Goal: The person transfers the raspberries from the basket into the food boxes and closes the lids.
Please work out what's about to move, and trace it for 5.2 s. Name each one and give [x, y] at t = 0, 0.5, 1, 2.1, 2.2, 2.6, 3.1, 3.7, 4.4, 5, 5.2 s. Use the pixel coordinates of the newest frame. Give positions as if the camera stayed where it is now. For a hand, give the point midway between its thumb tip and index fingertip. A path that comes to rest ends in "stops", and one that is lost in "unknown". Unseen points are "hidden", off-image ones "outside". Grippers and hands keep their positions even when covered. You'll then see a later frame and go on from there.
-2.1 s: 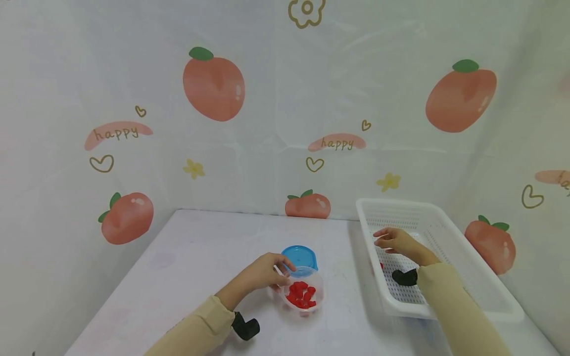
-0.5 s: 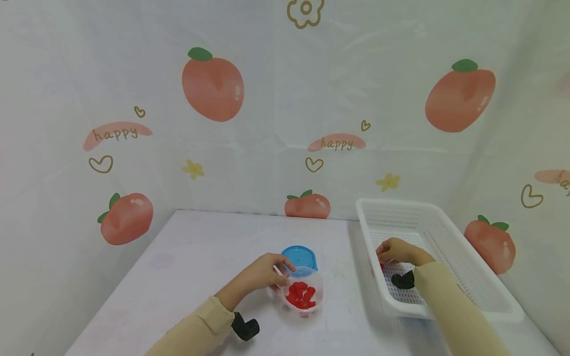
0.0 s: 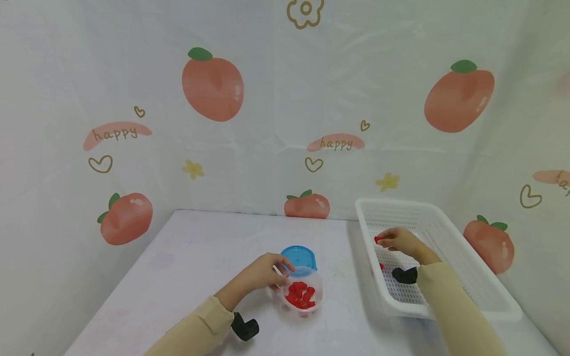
red raspberry: [377, 239] [385, 218] [382, 206] [334, 238] [330, 243] [316, 263] [313, 277] [311, 279] [308, 284] stops
right hand: [377, 244] [384, 220] [380, 208] [333, 242] [328, 247] [314, 267] [310, 280] [309, 283] [309, 284] [310, 280] [311, 277]

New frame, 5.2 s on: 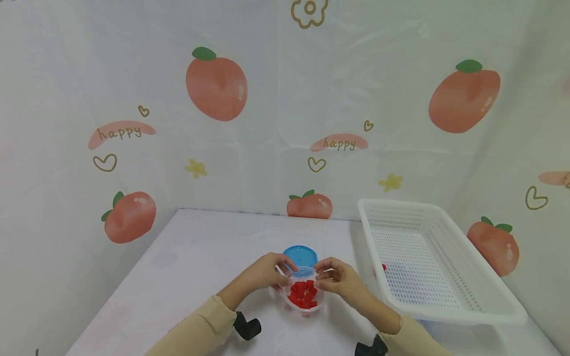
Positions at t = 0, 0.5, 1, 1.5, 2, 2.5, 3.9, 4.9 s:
red raspberry: [384, 267] [384, 267] [384, 267] [384, 267] [384, 267] [384, 267] [383, 252] [386, 216]
right hand: [313, 277] [334, 243] [376, 212] [392, 213] [385, 235] [382, 264] [384, 258] [386, 218]

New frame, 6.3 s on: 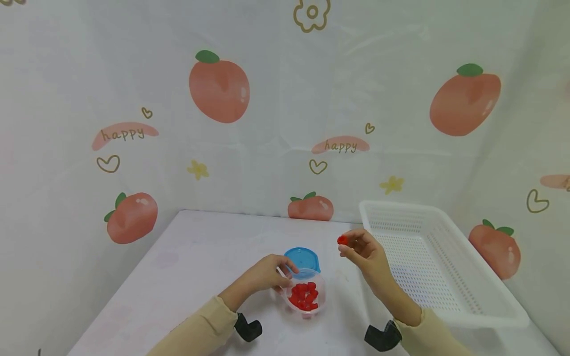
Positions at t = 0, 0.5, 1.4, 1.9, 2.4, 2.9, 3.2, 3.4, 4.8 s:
red raspberry: [342, 240] [323, 268] [315, 287] [312, 290] hidden hidden hidden hidden hidden
right hand: [340, 245] [320, 271] [313, 291] [313, 292] [312, 295] [319, 276] [343, 244] [357, 230] [379, 262]

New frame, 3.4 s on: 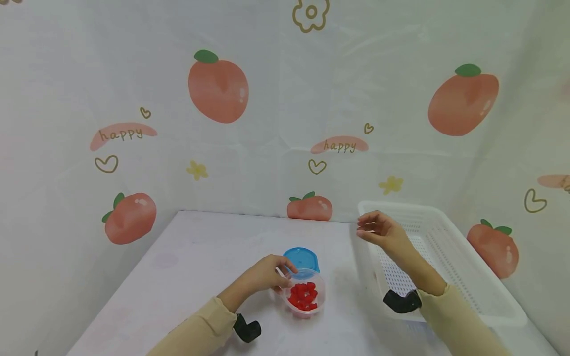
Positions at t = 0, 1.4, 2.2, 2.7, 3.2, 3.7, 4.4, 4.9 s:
red raspberry: hidden hidden hidden hidden hidden [380, 252] [394, 213] [383, 204]
right hand: [357, 230] [379, 262] [383, 277] [382, 278] [382, 276] [380, 258] [393, 216] [383, 207]

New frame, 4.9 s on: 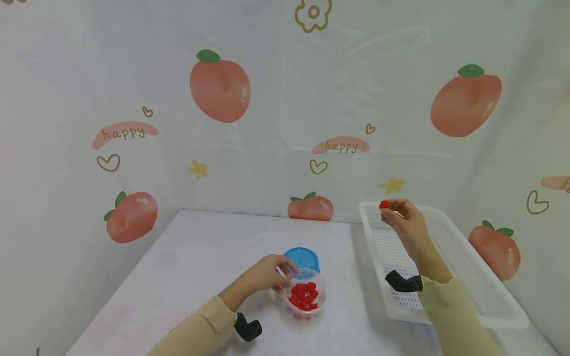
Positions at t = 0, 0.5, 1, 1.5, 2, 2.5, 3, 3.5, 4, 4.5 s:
red raspberry: [384, 205] [362, 212] [331, 240] [316, 270] [317, 283] [316, 283] [312, 287] hidden hidden hidden
left hand: [293, 282] [293, 282] [292, 282] [293, 282] [292, 282] [292, 282] [293, 282] [293, 282] [288, 270] [286, 246]
right hand: [384, 208] [360, 216] [329, 243] [313, 274] [315, 286] [314, 287] [315, 288] [315, 287] [315, 274] [322, 232]

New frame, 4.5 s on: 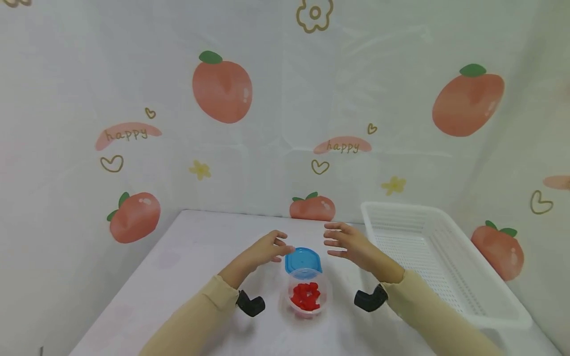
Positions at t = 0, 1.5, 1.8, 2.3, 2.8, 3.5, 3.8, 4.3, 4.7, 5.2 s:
round blue plastic lid: [303, 263] [303, 263] [302, 262] [302, 261] [301, 256] [303, 240] stops
left hand: [288, 246] [287, 254] [287, 257] [285, 256] [284, 252] [284, 234] [285, 233] [287, 238] [287, 243] [284, 237]

